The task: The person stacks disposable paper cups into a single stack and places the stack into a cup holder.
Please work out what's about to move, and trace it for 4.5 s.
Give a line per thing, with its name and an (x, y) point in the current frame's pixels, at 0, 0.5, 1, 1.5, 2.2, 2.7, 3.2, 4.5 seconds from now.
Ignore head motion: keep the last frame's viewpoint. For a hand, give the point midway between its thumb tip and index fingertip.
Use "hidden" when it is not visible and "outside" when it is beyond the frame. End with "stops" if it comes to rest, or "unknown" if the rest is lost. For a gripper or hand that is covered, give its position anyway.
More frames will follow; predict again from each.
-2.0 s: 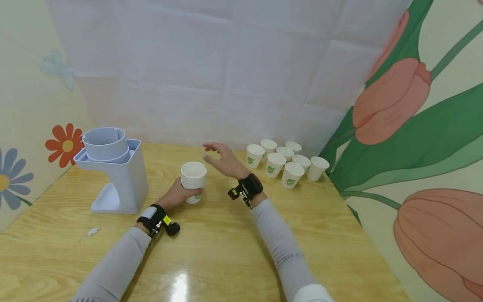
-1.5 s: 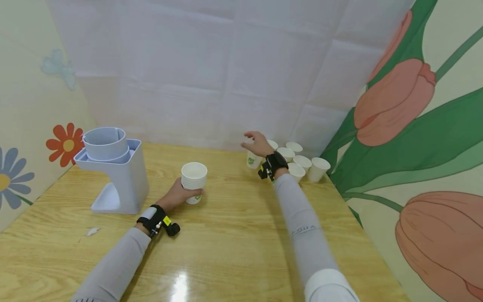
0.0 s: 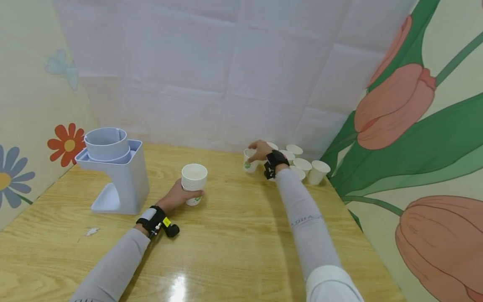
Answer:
white paper cup with green logo: (251, 160) (242, 163) (238, 169) (235, 174) (227, 159) (215, 149) (202, 160) (193, 172)
right hand: (258, 154) (250, 157) (245, 162) (242, 166) (235, 153) (227, 141) (213, 151) (198, 165)

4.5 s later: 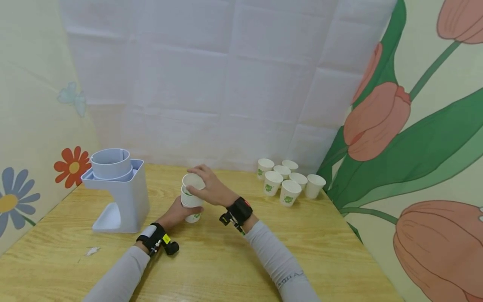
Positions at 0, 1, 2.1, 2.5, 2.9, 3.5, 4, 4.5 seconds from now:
right hand: (196, 179) (197, 184) (270, 169) (278, 174) (278, 177) (285, 178) stops

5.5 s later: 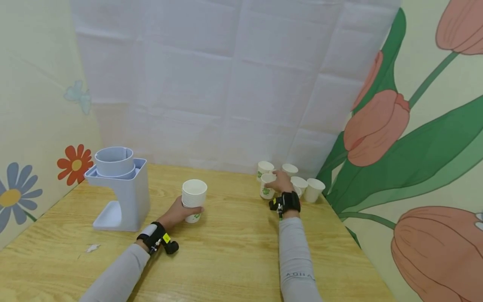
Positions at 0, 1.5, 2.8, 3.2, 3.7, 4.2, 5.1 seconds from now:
white paper cup with green logo: (267, 186) (244, 165) (201, 178) (197, 182) (194, 185) (193, 189) hidden
right hand: (278, 179) (253, 162) (209, 171) (203, 176) (200, 179) (198, 185) (232, 160)

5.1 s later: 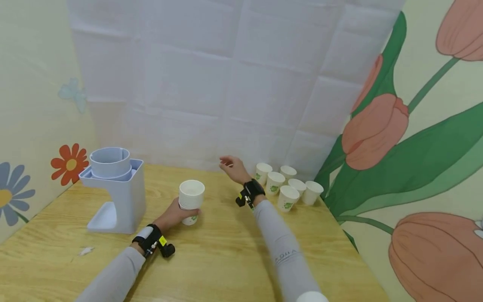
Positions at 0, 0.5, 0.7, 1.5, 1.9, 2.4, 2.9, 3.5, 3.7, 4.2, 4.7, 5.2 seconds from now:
white paper cup with green logo: (262, 173) (262, 173) (262, 173) (258, 175) (253, 177) (243, 171) (224, 175) (203, 182) (194, 186) (191, 191) (186, 194) (186, 196)
right hand: (230, 161) (260, 159) (265, 170) (266, 169) (261, 168) (252, 164) (236, 162) (220, 162) (212, 168) (199, 179) (193, 185) (191, 189)

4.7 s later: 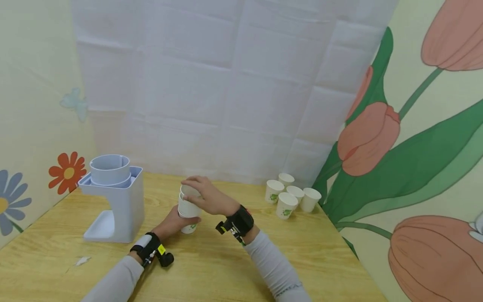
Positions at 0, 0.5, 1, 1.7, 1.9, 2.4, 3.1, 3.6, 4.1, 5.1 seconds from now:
white paper cup with green logo: (286, 206) (286, 206) (286, 206) (286, 206) (286, 206) (286, 206) (286, 206) (284, 204) (284, 203) (275, 193)

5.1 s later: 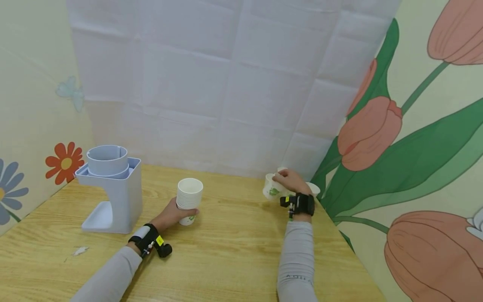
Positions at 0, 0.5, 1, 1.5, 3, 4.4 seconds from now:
white paper cup with green logo: (274, 188) (266, 176) (251, 168) (224, 165) (191, 182) hidden
right hand: (285, 176) (281, 163) (265, 155) (240, 150) (194, 175) (210, 169)

